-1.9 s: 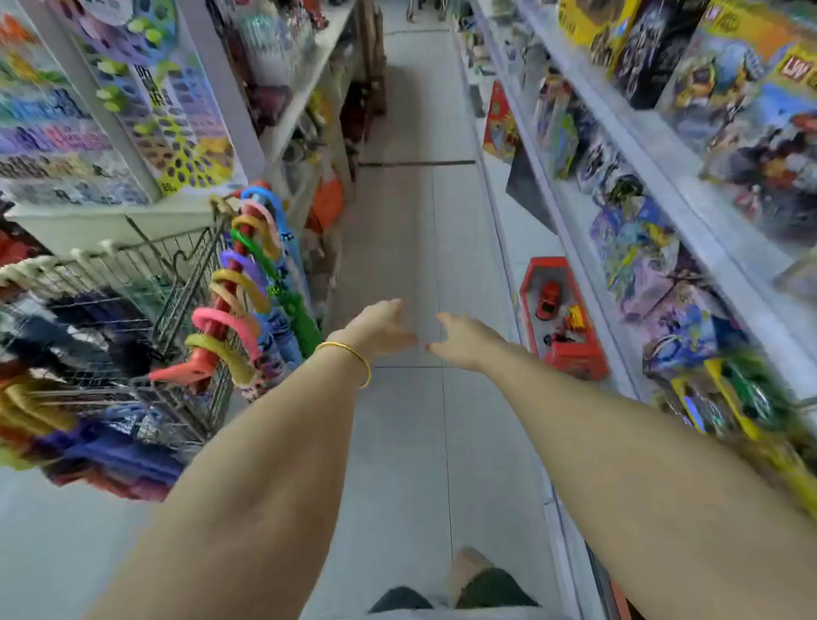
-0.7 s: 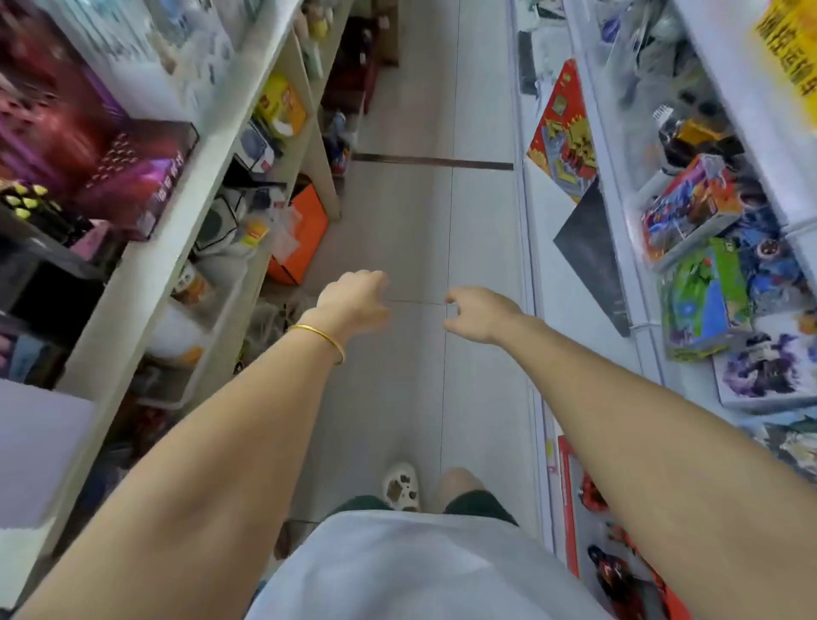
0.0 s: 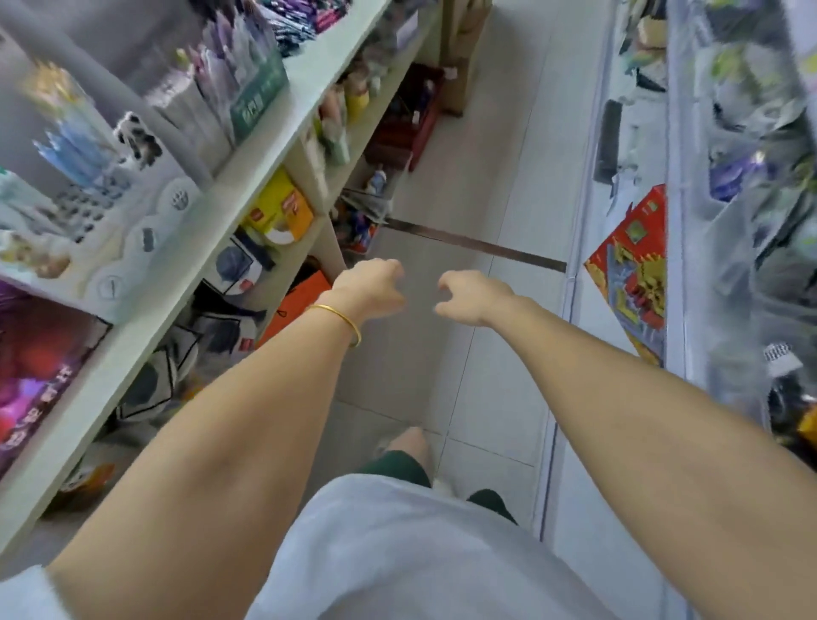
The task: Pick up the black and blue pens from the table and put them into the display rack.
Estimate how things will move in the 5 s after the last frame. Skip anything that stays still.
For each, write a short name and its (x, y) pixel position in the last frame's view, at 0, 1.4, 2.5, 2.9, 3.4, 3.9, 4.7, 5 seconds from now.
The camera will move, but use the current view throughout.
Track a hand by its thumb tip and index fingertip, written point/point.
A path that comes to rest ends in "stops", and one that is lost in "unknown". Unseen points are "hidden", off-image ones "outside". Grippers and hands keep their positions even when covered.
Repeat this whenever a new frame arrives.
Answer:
bunch of black-and-white click pens: hidden (235, 75) (235, 75) (235, 75) (235, 75) (249, 80) (257, 81) (246, 49)
blue click pen: hidden hidden hidden hidden hidden hidden (300, 58) (291, 22)
left hand: (393, 294)/(397, 272) (387, 2)/(376, 4) (270, 15)/(246, 29) (261, 20)/(230, 44) (258, 19)/(232, 39) (260, 26)/(236, 51) (258, 29)/(241, 51) outside/(234, 3)
right hand: (439, 303)/(444, 288) outside/(398, 1) outside outside outside outside outside outside

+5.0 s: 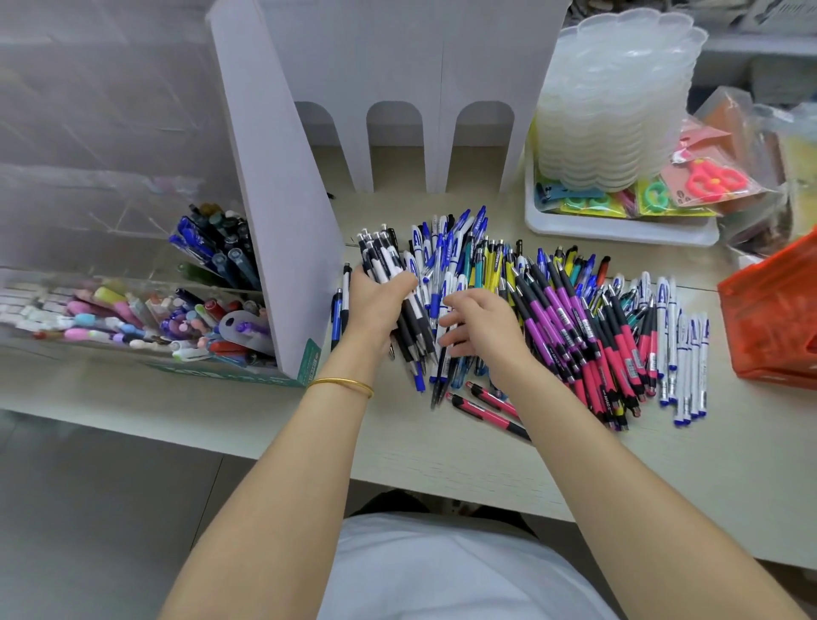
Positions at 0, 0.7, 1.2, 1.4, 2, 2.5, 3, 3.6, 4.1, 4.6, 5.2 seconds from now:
bunch of black-and-white click pens: (396, 294) (402, 199) (377, 199) (302, 180) (73, 139) (86, 142) (98, 154) (95, 164) (111, 124) (99, 103) (98, 93)
blue click pen: (414, 364) (411, 168) (384, 157) (273, 135) outside outside (1, 97) (7, 106) (13, 69) outside (6, 35)
left hand: (412, 284)/(396, 270) (442, 210)/(411, 181) (421, 219)/(403, 186) (332, 181)/(335, 176) outside/(11, 108) (12, 124)/(4, 106) outside/(49, 116) (13, 151)/(50, 141) (8, 107)/(55, 94) outside/(24, 68) (8, 58)/(23, 36)
right hand: (455, 299)/(444, 301) (475, 218)/(416, 226) (429, 210)/(393, 221) (390, 163)/(355, 178) outside (11, 17)/outside outside outside outside outside outside

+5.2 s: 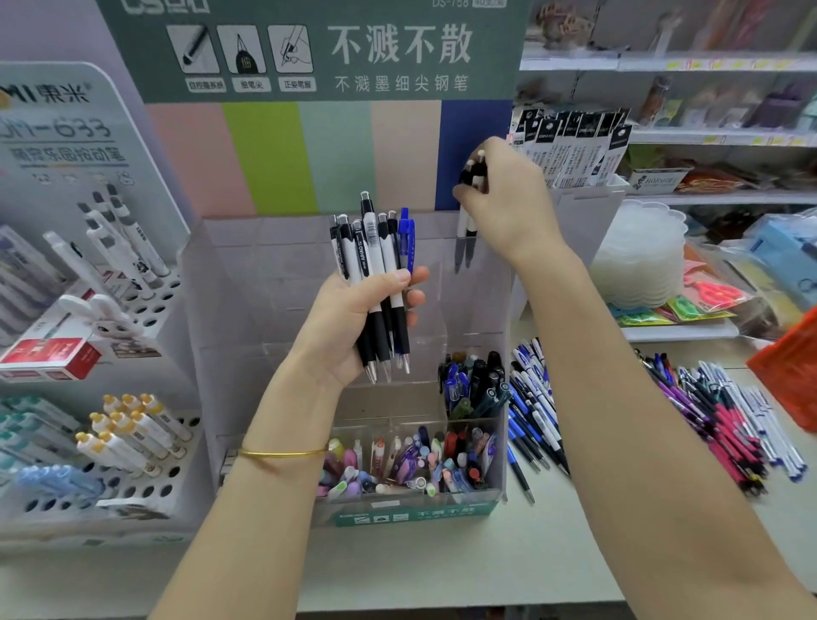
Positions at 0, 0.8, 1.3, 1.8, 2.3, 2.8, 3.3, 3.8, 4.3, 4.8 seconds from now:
bunch of black-and-white click pens: (371, 284) (396, 290) (395, 293) (388, 279) (400, 277) (386, 294) (380, 292) (374, 289) (341, 287) (365, 296)
blue click pen: (406, 262) (432, 230) (442, 258) (428, 255) (424, 295) (414, 288) (407, 283) (406, 280) (421, 241) (451, 310)
left hand: (408, 275)/(412, 261) (440, 293)/(436, 277) (432, 286)/(452, 268) (424, 275)/(440, 258) (432, 261)/(448, 264) (430, 269)/(432, 279) (420, 289)/(427, 269) (415, 283)/(426, 259) (381, 276)/(389, 261) (395, 282)/(403, 274)
right hand: (463, 183)/(472, 166) (389, 240)/(397, 237) (413, 208)/(426, 212) (404, 219)/(411, 228) (392, 196)/(414, 223) (485, 121)/(506, 141) (444, 178)/(468, 149) (455, 161)/(471, 161) (434, 184)/(437, 190) (440, 275)/(455, 260)

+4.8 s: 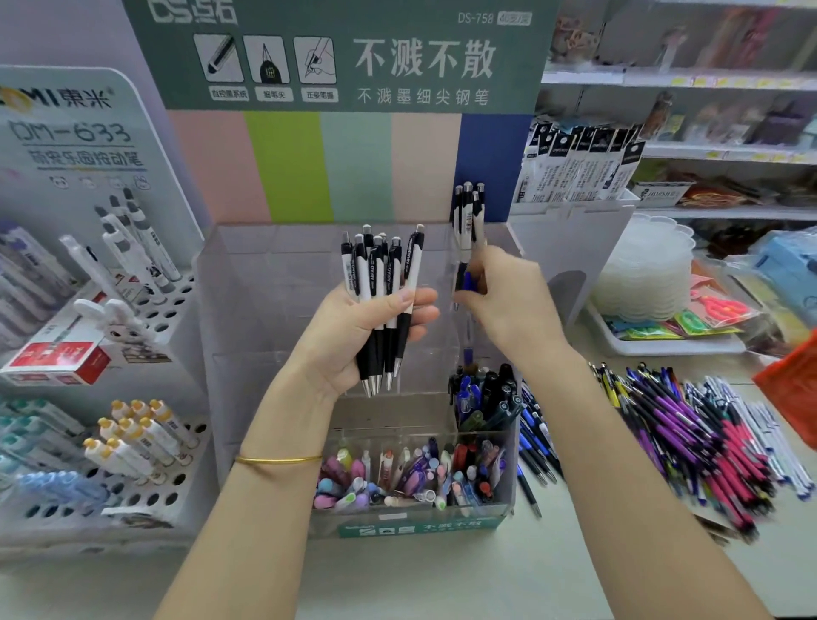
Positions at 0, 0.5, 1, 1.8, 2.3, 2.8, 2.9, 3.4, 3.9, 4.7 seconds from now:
bunch of black-and-white click pens: (382, 307) (397, 306) (394, 301) (402, 291) (434, 290) (402, 295) (404, 295) (415, 286) (458, 281) (476, 244)
left hand: (413, 293)/(421, 285) (436, 296)/(448, 279) (437, 292)/(441, 287) (437, 269)/(446, 264) (471, 266)/(494, 268) (448, 258)/(465, 277) (451, 257)/(457, 279) (462, 269)/(460, 276) (509, 272)/(510, 298) (536, 323)/(535, 328)
right hand: (456, 286)/(471, 272) (418, 244)/(428, 266) (489, 164)/(511, 184) (481, 172)/(511, 163) (442, 223)/(445, 243) (589, 89)/(584, 119) (587, 71)/(579, 104) (482, 203)/(502, 211) (451, 248)/(463, 257) (519, 214)/(542, 195)

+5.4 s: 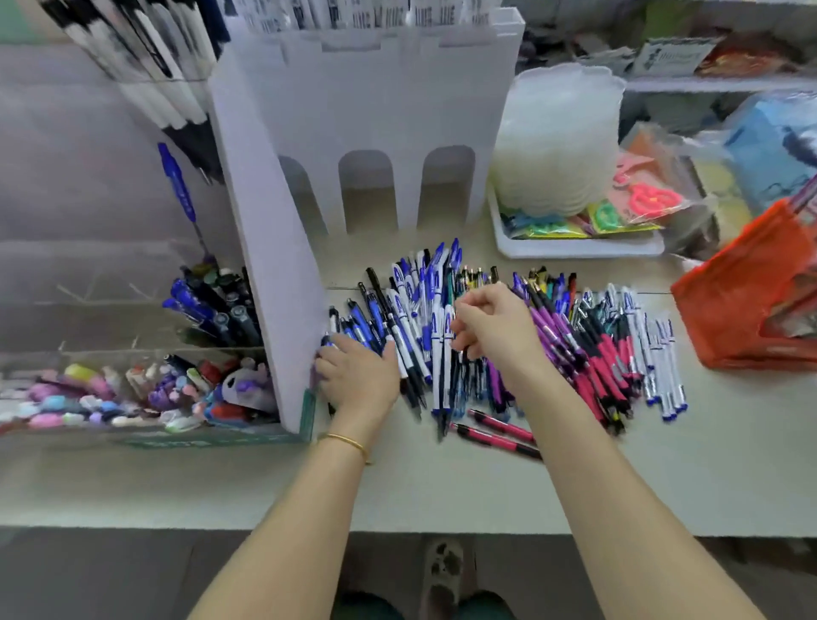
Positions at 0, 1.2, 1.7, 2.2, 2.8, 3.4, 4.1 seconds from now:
bunch of mixed blue and black pens: (370, 332) (385, 335) (379, 357) (385, 308) (387, 211) (212, 171) outside
slim black pen: (379, 294) (379, 294) (383, 300) (377, 241) (388, 98) (259, 87) outside
black pen: hidden hidden hidden hidden hidden (160, 181) outside
pair of white pens with blue clips: hidden hidden (376, 320) (384, 275) (395, 174) (238, 166) outside
left hand: (388, 339)/(326, 336) (408, 338)/(363, 326) (393, 341)/(367, 334) (406, 288)/(393, 276) (436, 193)/(398, 168) (327, 210)/(298, 158) outside
right hand: (465, 307)/(459, 305) (461, 311)/(453, 311) (455, 308)/(447, 311) (456, 295)/(447, 297) (464, 237)/(399, 232) (345, 189)/(301, 179) outside

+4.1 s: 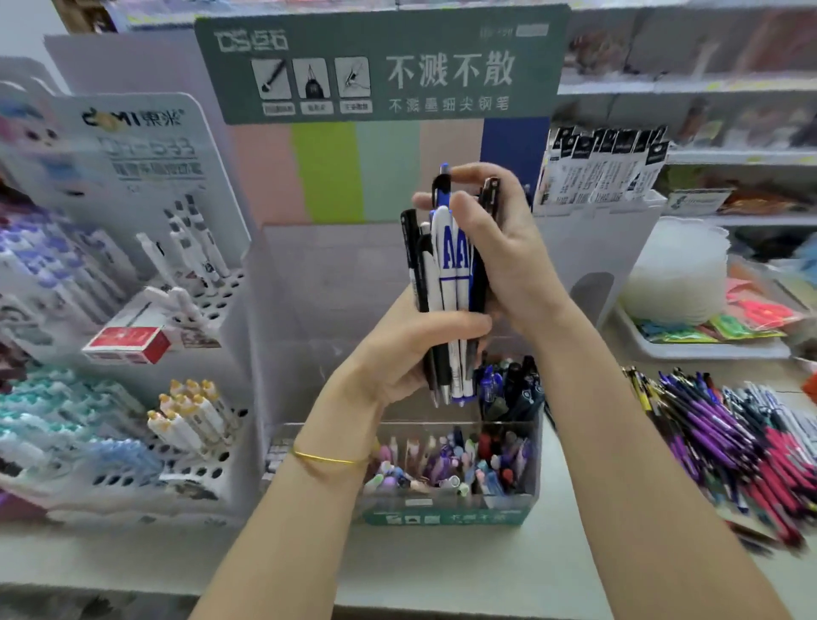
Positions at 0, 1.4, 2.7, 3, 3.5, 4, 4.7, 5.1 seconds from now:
bunch of mixed blue and black pens: (442, 291) (405, 285) (379, 290) (380, 285) (384, 281) (364, 297) (394, 298) (324, 304)
slim black pen: (484, 249) (428, 251) (407, 294) stops
black pen: (419, 288) (388, 252) (377, 273) (377, 263) (375, 237) (432, 303) (408, 286) (388, 272)
pair of white pens with blue clips: (453, 297) (425, 291) (400, 294) (403, 299) (405, 289) (389, 301) (422, 298) (438, 224)
left hand: (494, 331)/(495, 303) (447, 306)/(438, 272) (409, 314)/(396, 275) (409, 312)/(394, 274) (403, 317)/(392, 274) (411, 313)/(397, 288) (442, 295)/(432, 282) (348, 288)/(340, 281)
right hand: (447, 196)/(449, 180) (430, 164)/(391, 180) (440, 248)/(446, 241) (364, 248)/(377, 229) (399, 201)/(404, 190) (429, 271)/(432, 253) (409, 246)/(421, 236) (447, 179)/(466, 166)

